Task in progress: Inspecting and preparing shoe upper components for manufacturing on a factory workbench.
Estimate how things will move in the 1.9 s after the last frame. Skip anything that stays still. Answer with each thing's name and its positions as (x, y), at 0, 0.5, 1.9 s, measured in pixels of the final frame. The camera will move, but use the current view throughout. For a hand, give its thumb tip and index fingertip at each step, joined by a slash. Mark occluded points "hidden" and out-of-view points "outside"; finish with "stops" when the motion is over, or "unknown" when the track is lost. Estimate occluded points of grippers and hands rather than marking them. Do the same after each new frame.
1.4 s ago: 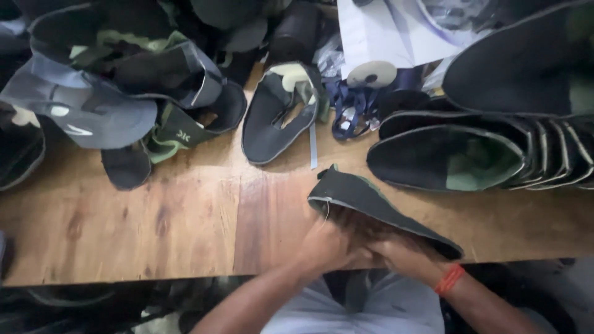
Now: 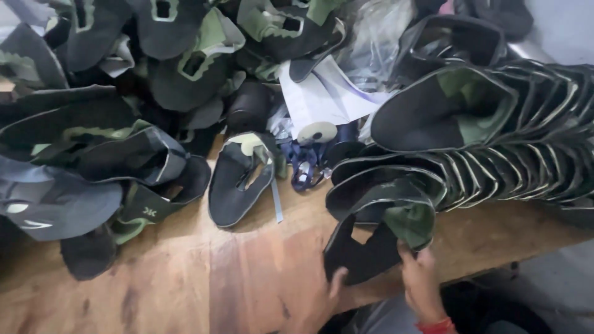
black and green shoe upper: (379, 237) (374, 192) (353, 192)
black and green shoe upper: (243, 178) (243, 178) (315, 293)
left hand: (344, 275)/(313, 243) (320, 196)/(328, 172) (279, 223)/(283, 220)
right hand: (401, 240)/(402, 231) (388, 206)/(385, 230) (363, 313)/(344, 283)

